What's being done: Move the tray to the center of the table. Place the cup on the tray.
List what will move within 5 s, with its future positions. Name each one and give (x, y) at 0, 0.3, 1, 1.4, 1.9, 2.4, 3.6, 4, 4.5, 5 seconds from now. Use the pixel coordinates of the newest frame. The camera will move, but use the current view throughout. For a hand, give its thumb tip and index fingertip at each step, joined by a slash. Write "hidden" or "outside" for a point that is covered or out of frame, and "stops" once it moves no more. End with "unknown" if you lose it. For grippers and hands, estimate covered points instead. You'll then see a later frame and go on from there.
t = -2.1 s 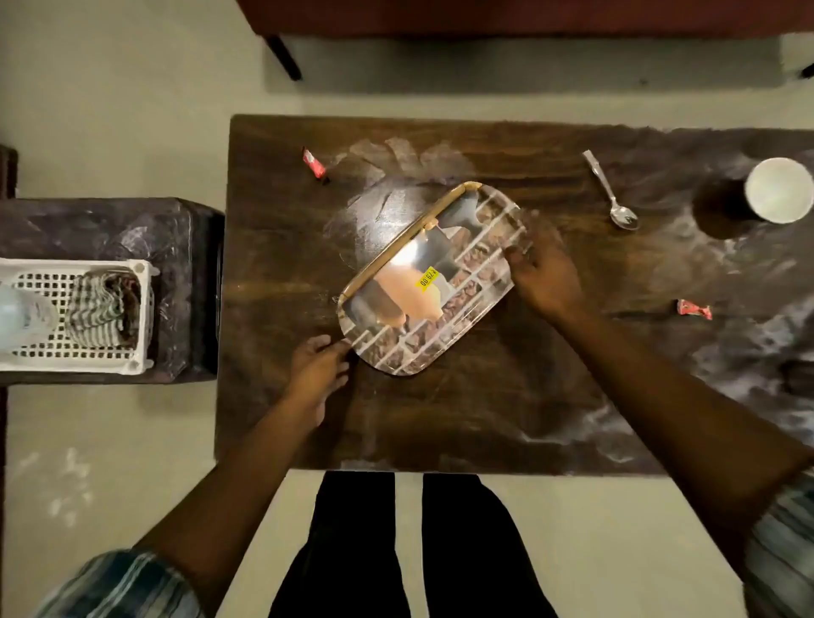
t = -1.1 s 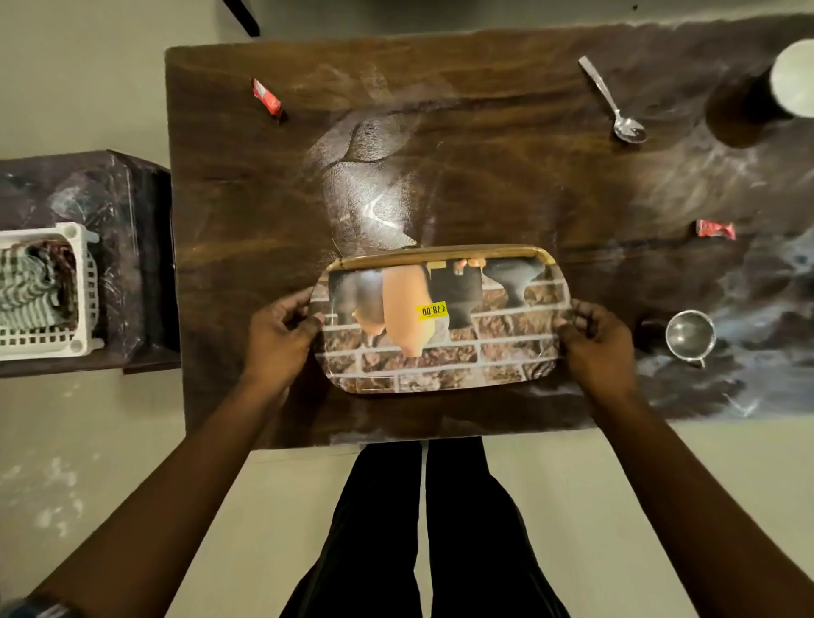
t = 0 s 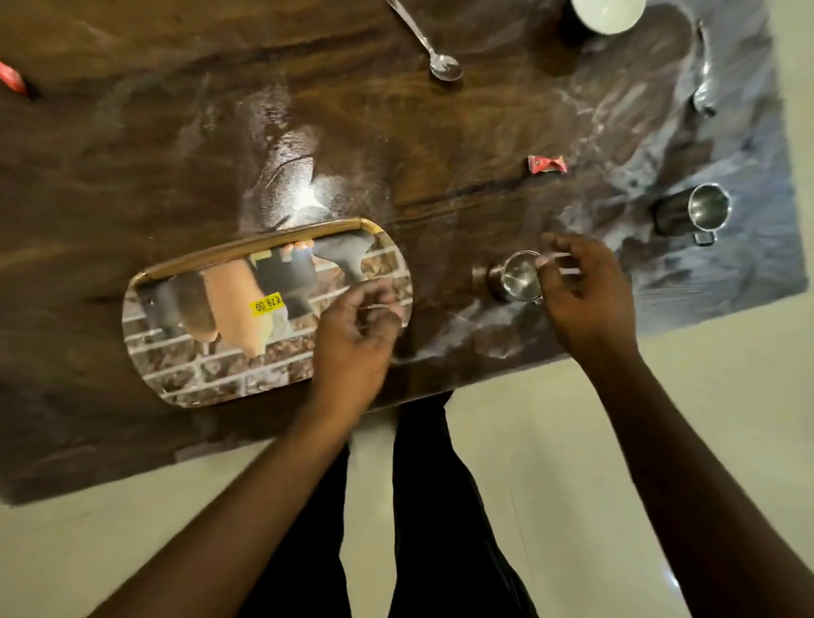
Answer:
small steel cup: (519, 276) (522, 277) (341, 272) (176, 302) (167, 295) stops
small steel cup: (700, 209) (700, 209) (700, 209) (700, 209) (700, 209) (700, 209) (621, 199) (379, 241) (256, 274) (245, 271)
left hand: (405, 312)/(402, 284) (523, 290)/(494, 273) (303, 282)/(299, 274) (147, 310)/(163, 305) (137, 303)/(150, 299) (301, 247)/(282, 223) (620, 201)/(600, 190) (352, 259)/(350, 256) (235, 294)/(237, 288) (229, 288)/(231, 281)
right hand: (546, 260)/(548, 238) (540, 263)/(527, 247) (351, 269)/(345, 251) (187, 293)/(202, 278) (184, 290)/(201, 278) (378, 237)/(377, 238) (663, 195)/(647, 186) (397, 243)/(392, 227) (266, 274)/(272, 256) (251, 267)/(265, 257)

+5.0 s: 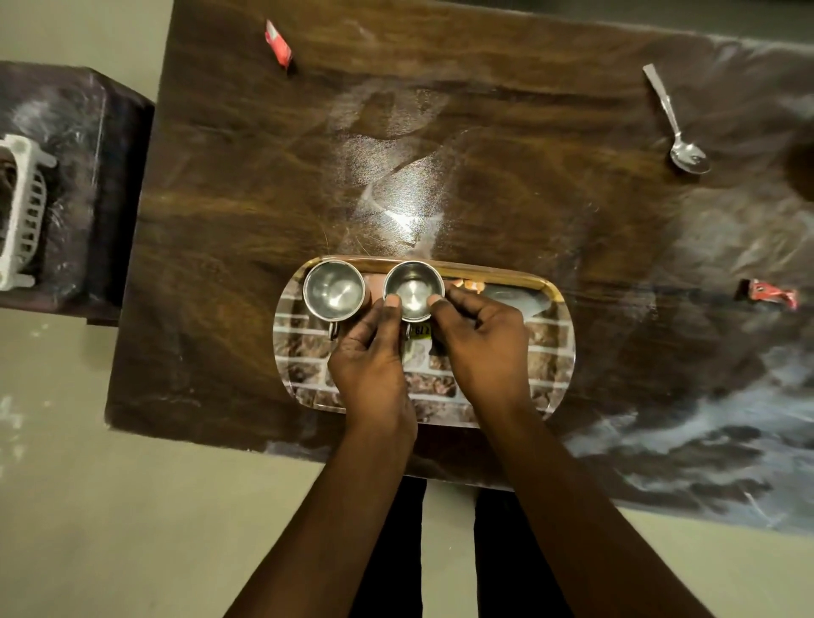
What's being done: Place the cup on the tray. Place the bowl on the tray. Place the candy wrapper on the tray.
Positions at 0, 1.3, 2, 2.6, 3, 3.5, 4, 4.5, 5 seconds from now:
white bowl: outside outside outside (418, 404) (369, 378) stops
red candy wrapper: (772, 294) (772, 294) (772, 294) (772, 294) (772, 294) (772, 294) (772, 294) (773, 290) (751, 292)
left hand: (400, 305)/(402, 299) outside outside (361, 408)/(367, 372) (322, 383)/(325, 343) (325, 383)/(322, 347) (572, 331)/(590, 313) (774, 282)/(758, 269) (735, 280)/(739, 291)
right hand: (435, 295)/(438, 285) outside outside (461, 405)/(452, 379) (414, 380)/(404, 355) (412, 382)/(412, 355) (688, 338)/(685, 328) (803, 284)/(801, 290) (777, 303)/(752, 292)

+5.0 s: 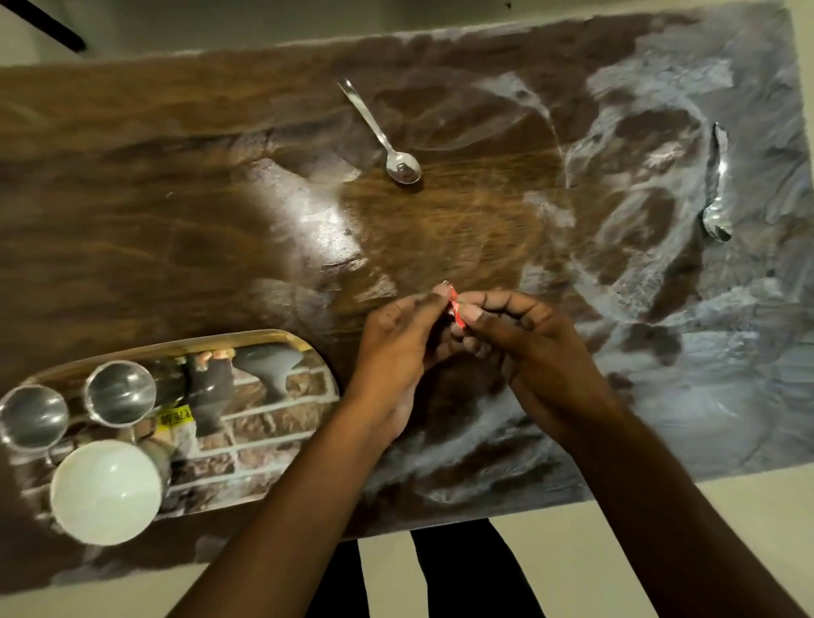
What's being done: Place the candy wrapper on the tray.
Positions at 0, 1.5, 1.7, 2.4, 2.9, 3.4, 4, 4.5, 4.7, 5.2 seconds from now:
red candy wrapper: (454, 306) (213, 386) (203, 387) (209, 374) (220, 382) stops
red candy wrapper: outside outside outside outside outside outside (105, 366) (257, 419) (262, 390) (268, 377)
left hand: (437, 298)/(451, 304) (19, 335)/(27, 320) outside/(1, 315) outside outside outside (84, 380)/(104, 360) (274, 433)/(275, 426) (271, 414)/(282, 419) (280, 397)/(289, 411)
right hand: (468, 317)/(456, 305) (236, 388)/(235, 390) (235, 377)/(230, 381) (189, 391)/(197, 384) outside outside (142, 358)/(113, 328) (254, 396)/(257, 402) (256, 368)/(254, 366) (276, 355)/(272, 349)

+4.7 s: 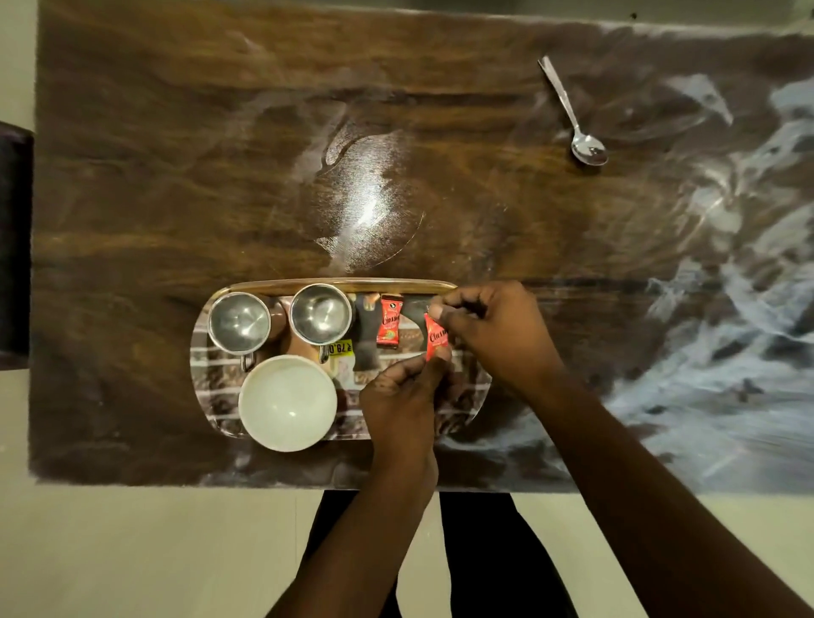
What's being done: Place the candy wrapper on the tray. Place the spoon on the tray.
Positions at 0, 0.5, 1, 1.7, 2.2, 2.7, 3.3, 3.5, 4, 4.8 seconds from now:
steel spoon: (572, 117) (572, 117) (572, 117) (577, 116) (450, 333) (420, 372) stops
left hand: (445, 357)/(449, 364) (440, 345)/(446, 360) (451, 356)/(441, 366) (492, 245)/(488, 243) (437, 327)/(438, 330) (408, 373)/(403, 377) (404, 374)/(396, 380) (412, 380)/(398, 384) (707, 353)/(698, 344) (809, 283)/(811, 277)
right hand: (438, 312)/(434, 310) (449, 305)/(448, 298) (516, 249)/(518, 256) (605, 164)/(604, 165) (514, 341)/(515, 340) (476, 368)/(476, 372) (468, 366)/(472, 365) (486, 361)/(491, 363) (799, 398)/(786, 405) outside

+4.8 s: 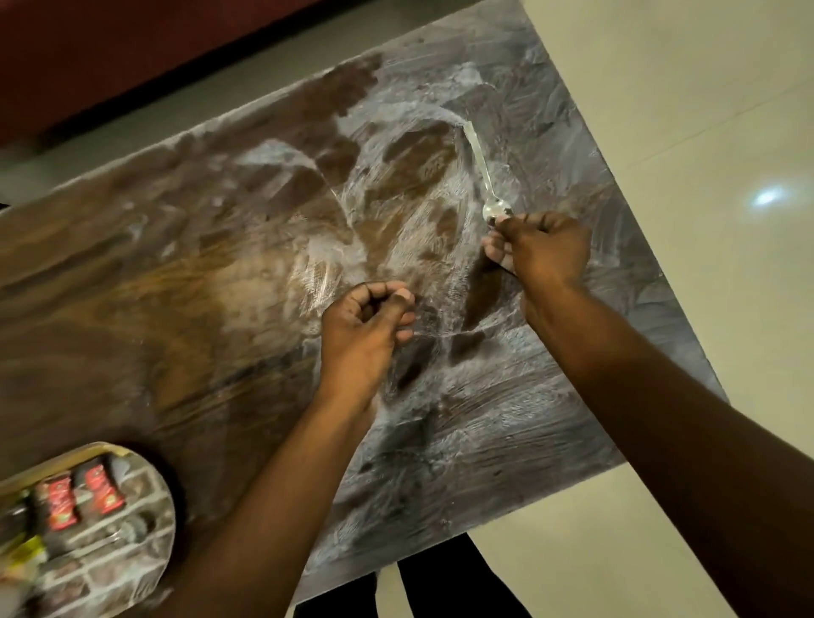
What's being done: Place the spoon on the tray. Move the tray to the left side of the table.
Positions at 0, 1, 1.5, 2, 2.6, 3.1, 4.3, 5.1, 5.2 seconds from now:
brick-patterned serving tray: (57, 548) (57, 548) (57, 548) (57, 548) (57, 548) (52, 551) outside outside outside
red candy wrapper: (61, 501) (61, 501) (61, 501) (61, 501) (61, 501) (61, 501) outside outside outside
red candy wrapper: (103, 488) (103, 488) (103, 488) (103, 488) (103, 488) (103, 488) outside outside outside
steel spoon: (99, 544) (99, 544) (99, 544) (99, 544) (99, 544) (99, 544) outside outside outside
steel spoon: (485, 176) (87, 602) (99, 588) (100, 587) (107, 585) (107, 585) outside outside outside
left hand: (401, 296)/(402, 288) (77, 609)/(76, 615) (88, 592)/(89, 603) (85, 597)/(97, 599) outside outside outside outside outside
right hand: (498, 226)/(502, 230) (143, 566)/(146, 571) (144, 557)/(142, 564) (137, 562)/(138, 567) (157, 483)/(156, 476) (153, 485)/(121, 492) outside outside outside

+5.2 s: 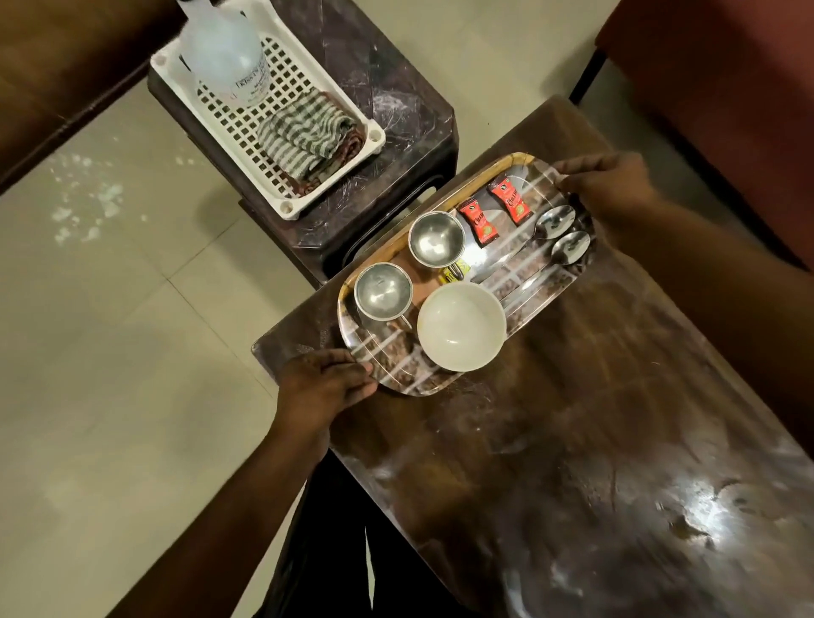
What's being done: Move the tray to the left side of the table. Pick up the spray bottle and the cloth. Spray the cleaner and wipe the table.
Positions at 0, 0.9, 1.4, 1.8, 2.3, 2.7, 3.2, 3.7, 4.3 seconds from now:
white bowl: (462, 326) (451, 317) (451, 312) (451, 312) (451, 312) (451, 312) (451, 312) (451, 312) hidden
red candy wrapper: (510, 200) (492, 202) (492, 202) (493, 202) (493, 202) (493, 202) (493, 202) (493, 202) hidden
steel spoon: (527, 243) (507, 241) (510, 237) (513, 234) (513, 234) (513, 234) (513, 234) (513, 234) hidden
steel spoon: (544, 270) (526, 265) (527, 262) (528, 260) (528, 260) (528, 260) (528, 260) (528, 260) hidden
spray bottle with black trigger: (223, 48) (223, 48) (223, 48) (222, 41) (244, 52) (141, 29) (457, 518) outside outside
green and white checked cloth: (305, 134) (305, 134) (305, 134) (303, 136) (301, 149) (382, 180) outside outside outside
left hand: (366, 371)/(360, 364) (356, 364)/(351, 357) (173, 167)/(152, 155) (201, 2)/outside outside outside unknown
right hand: (564, 184)/(555, 179) (542, 183)/(531, 182) (408, 106)/(423, 95) (300, 107)/(330, 84) (295, 137)/(317, 115) (343, 204)/(369, 142) unknown

